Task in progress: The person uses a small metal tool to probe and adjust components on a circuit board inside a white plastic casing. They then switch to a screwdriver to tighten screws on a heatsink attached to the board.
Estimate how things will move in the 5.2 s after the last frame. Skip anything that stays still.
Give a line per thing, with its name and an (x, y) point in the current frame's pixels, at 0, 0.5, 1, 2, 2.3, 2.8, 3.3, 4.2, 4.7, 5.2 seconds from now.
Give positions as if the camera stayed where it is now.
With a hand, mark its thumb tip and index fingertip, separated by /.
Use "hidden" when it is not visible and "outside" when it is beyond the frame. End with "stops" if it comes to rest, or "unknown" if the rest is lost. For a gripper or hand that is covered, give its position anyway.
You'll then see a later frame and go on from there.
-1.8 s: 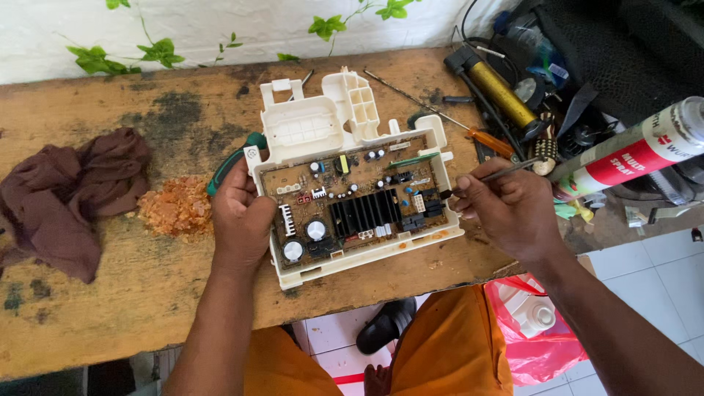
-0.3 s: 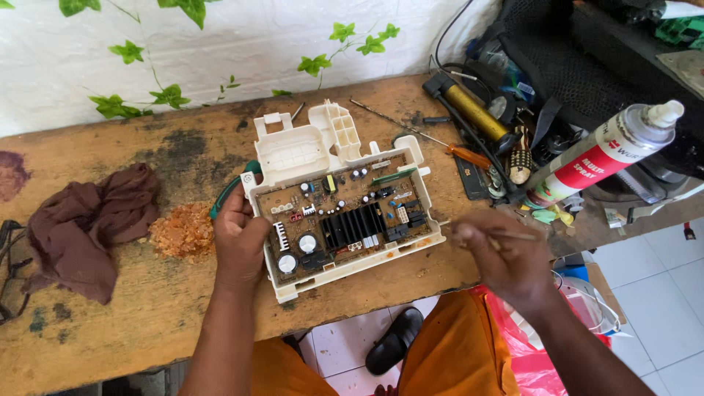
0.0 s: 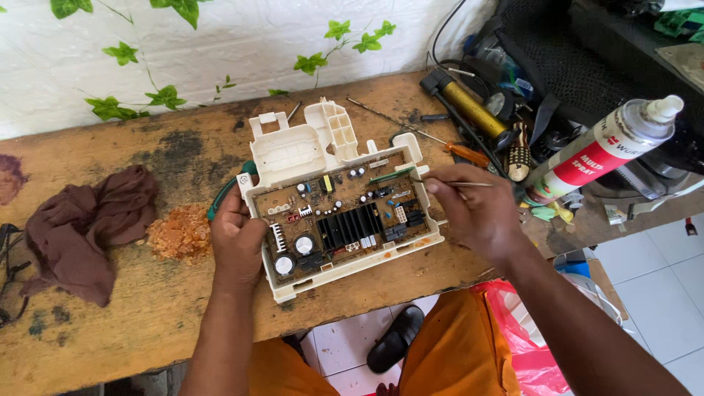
thin metal scraping tool: (453, 184) (443, 167) (454, 174) (423, 193) (424, 157) (425, 167) (447, 161) (443, 147) (447, 146) (451, 146)
right hand: (429, 182)/(428, 179) (420, 170)/(415, 178) (428, 176)/(428, 184) (416, 195)/(409, 200) (405, 170)/(405, 176) (418, 175)/(408, 180) (424, 167)/(427, 177) (425, 158)/(423, 165) (429, 148)/(426, 159) (427, 155)/(428, 165)

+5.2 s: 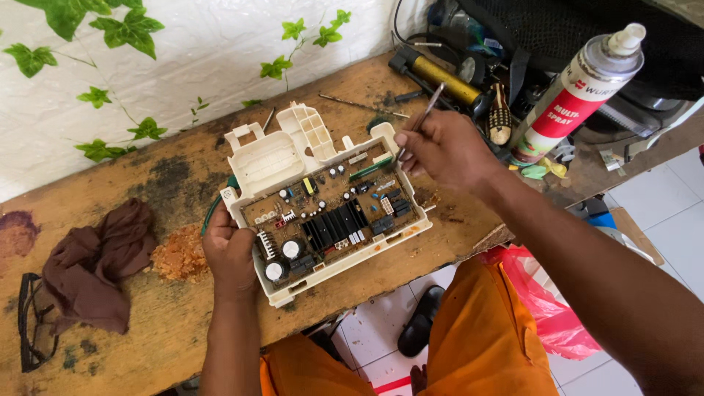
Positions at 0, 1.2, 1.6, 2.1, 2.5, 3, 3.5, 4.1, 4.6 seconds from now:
thin metal scraping tool: (419, 122) (417, 160) (420, 148) (423, 151) (441, 179) (421, 166) (440, 191) (451, 200) (420, 235)
right hand: (397, 135)/(401, 146) (396, 159)/(394, 164) (398, 153)/(403, 158) (399, 149)/(406, 159) (415, 181)/(423, 190) (395, 162)/(409, 173) (416, 189)/(424, 202) (418, 206)/(426, 218) (389, 242)/(389, 238)

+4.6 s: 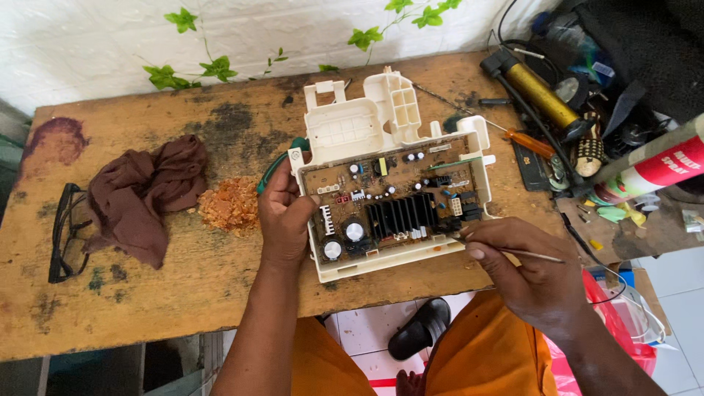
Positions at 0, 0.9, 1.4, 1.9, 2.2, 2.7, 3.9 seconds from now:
thin metal scraping tool: (509, 251) (492, 255) (434, 256) (477, 235) (507, 233) (512, 227) (448, 202)
right hand: (471, 249)/(470, 245) (462, 254)/(458, 245) (411, 261)/(411, 260) (456, 236)/(458, 247) (501, 224)/(486, 238) (500, 219)/(485, 224) (420, 205)/(413, 194)

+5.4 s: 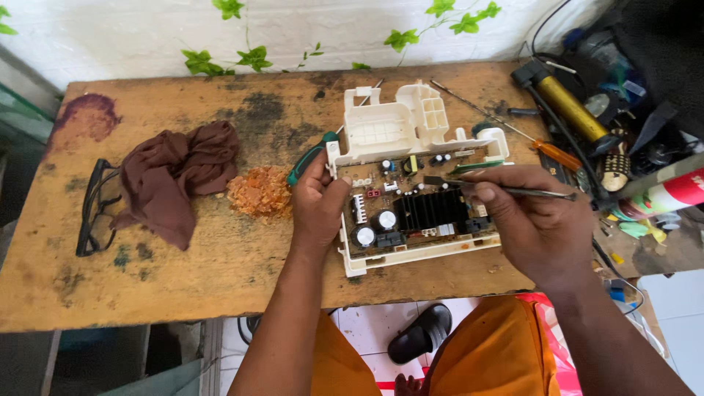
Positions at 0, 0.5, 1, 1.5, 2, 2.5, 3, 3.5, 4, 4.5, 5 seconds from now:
thin metal scraping tool: (500, 189) (566, 205) (548, 189) (566, 187) (555, 196) (548, 196) (555, 182) (543, 199) (558, 177) (541, 213) (540, 230)
left hand: (347, 178)/(341, 143) (350, 185)/(347, 146) (347, 196)/(340, 141) (348, 196)/(339, 140) (350, 195)/(341, 136) (351, 196)/(342, 139) (349, 196)/(341, 139) (346, 194)/(337, 140) (346, 187)/(343, 145) stops
right hand: (482, 187)/(477, 179) (546, 199)/(535, 202) (535, 182)/(532, 184) (556, 180)/(552, 187) (541, 188)/(534, 194) (540, 189)/(536, 191) (539, 173)/(541, 167) (531, 192)/(526, 191) (545, 172)/(542, 173) (532, 207)/(530, 207) (535, 230)/(526, 225)

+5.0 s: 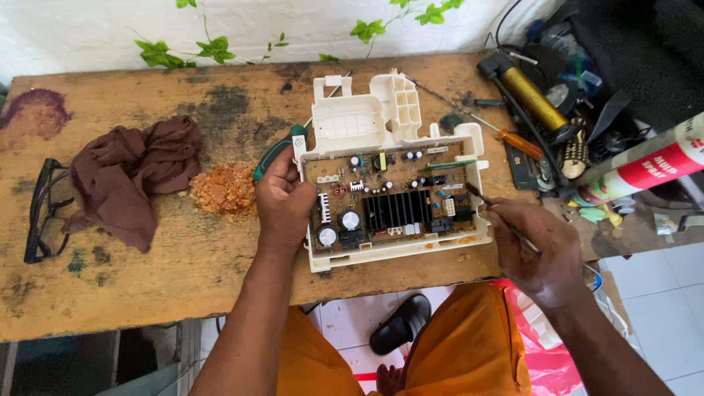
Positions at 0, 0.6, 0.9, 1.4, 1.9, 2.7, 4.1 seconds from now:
thin metal scraping tool: (503, 218) (505, 237) (506, 242) (524, 230) (513, 229) (509, 230) (501, 155)
right hand: (498, 217)/(490, 213) (497, 238)/(495, 234) (497, 242)/(496, 243) (515, 228)/(510, 226) (499, 230)/(500, 227) (505, 232)/(495, 224) (481, 155)/(490, 167)

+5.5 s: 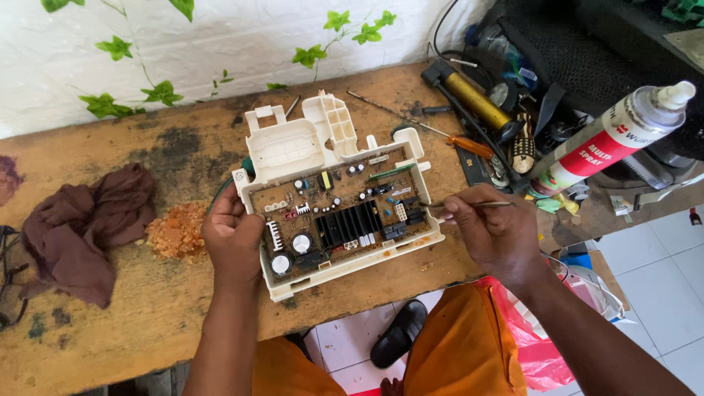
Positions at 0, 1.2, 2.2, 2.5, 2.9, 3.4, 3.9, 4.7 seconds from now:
thin metal scraping tool: (466, 206) (469, 215) (470, 205) (465, 186) (475, 192) (449, 185) (477, 181) (450, 166)
left hand: (261, 222)/(248, 178) (261, 219)/(245, 178) (260, 219)/(240, 177) (260, 219)/(240, 179) (257, 216)/(244, 179) (258, 214)/(237, 175) stops
right hand: (445, 196)/(441, 212) (445, 208)/(448, 216) (447, 211)/(447, 227) (446, 191)/(444, 202) (461, 200)/(459, 222) (435, 194)/(438, 214) (462, 197)/(456, 211) (435, 176)/(437, 188)

